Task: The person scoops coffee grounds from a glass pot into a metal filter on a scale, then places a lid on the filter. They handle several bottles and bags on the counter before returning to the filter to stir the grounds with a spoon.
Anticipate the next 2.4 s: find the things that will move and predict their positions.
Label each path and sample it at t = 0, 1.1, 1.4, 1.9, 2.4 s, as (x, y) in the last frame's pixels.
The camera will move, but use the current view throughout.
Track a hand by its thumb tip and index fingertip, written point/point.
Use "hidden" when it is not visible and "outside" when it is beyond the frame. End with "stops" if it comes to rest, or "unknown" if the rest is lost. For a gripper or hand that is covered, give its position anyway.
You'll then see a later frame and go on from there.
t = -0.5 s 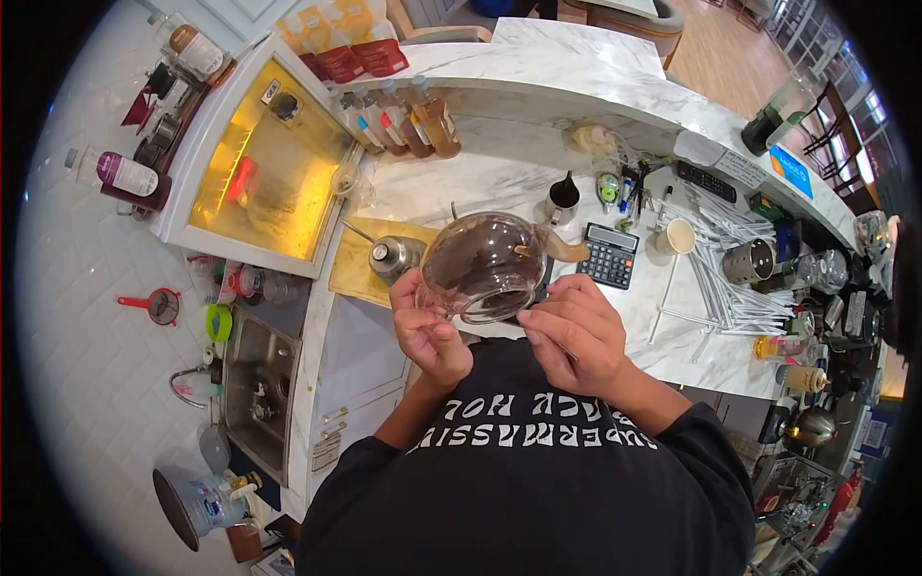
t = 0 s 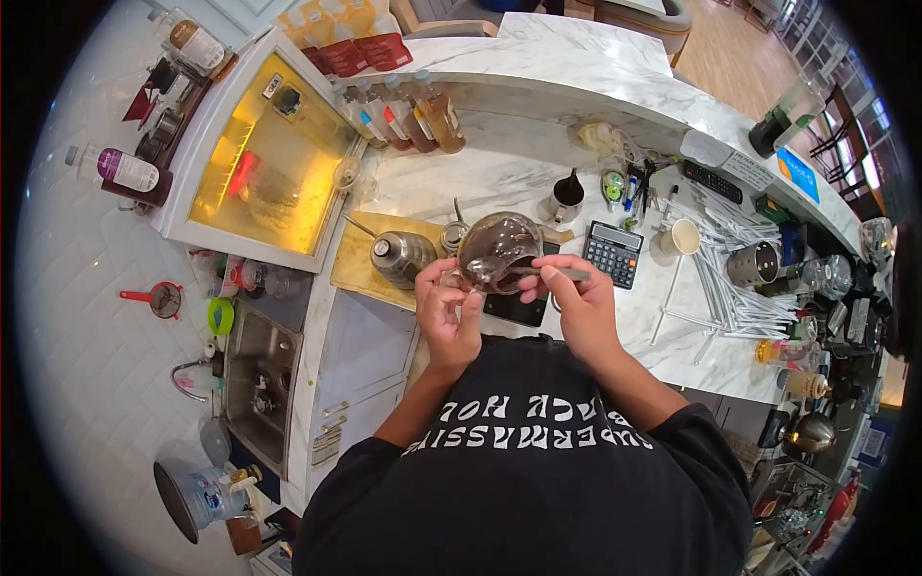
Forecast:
glass pot with coffee grounds: (500, 252) (442, 242) (452, 240) (482, 256) (488, 264)
long thin metal spoon: (545, 272) (555, 250) (559, 275) (518, 300) (512, 309)
left hand: (474, 292)/(461, 293) (421, 282)/(422, 285) (429, 284)/(425, 286) (445, 304)/(442, 298) (453, 316)/(444, 307)
right hand: (543, 269)/(531, 262) (557, 264)/(552, 251) (565, 285)/(558, 270) (534, 316)/(523, 307) (530, 326)/(519, 311)

